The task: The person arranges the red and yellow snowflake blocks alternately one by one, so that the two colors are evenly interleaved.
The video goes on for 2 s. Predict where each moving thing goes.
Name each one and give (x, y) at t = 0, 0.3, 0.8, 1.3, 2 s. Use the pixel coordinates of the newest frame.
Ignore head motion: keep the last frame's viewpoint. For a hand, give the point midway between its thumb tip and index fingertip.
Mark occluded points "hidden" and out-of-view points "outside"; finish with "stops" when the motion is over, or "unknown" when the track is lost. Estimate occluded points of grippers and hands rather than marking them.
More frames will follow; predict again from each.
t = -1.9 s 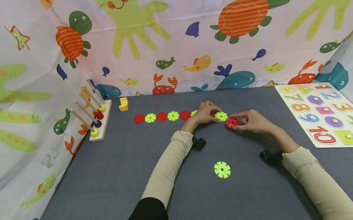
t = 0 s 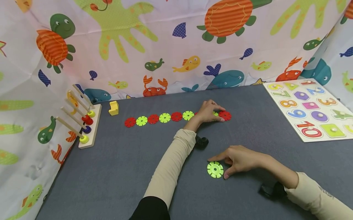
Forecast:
yellow-green snowflake block: (215, 169) (215, 169) (216, 170) (226, 144) (238, 115)
right hand: (217, 169) (214, 170) (214, 171) (224, 145) (235, 116)

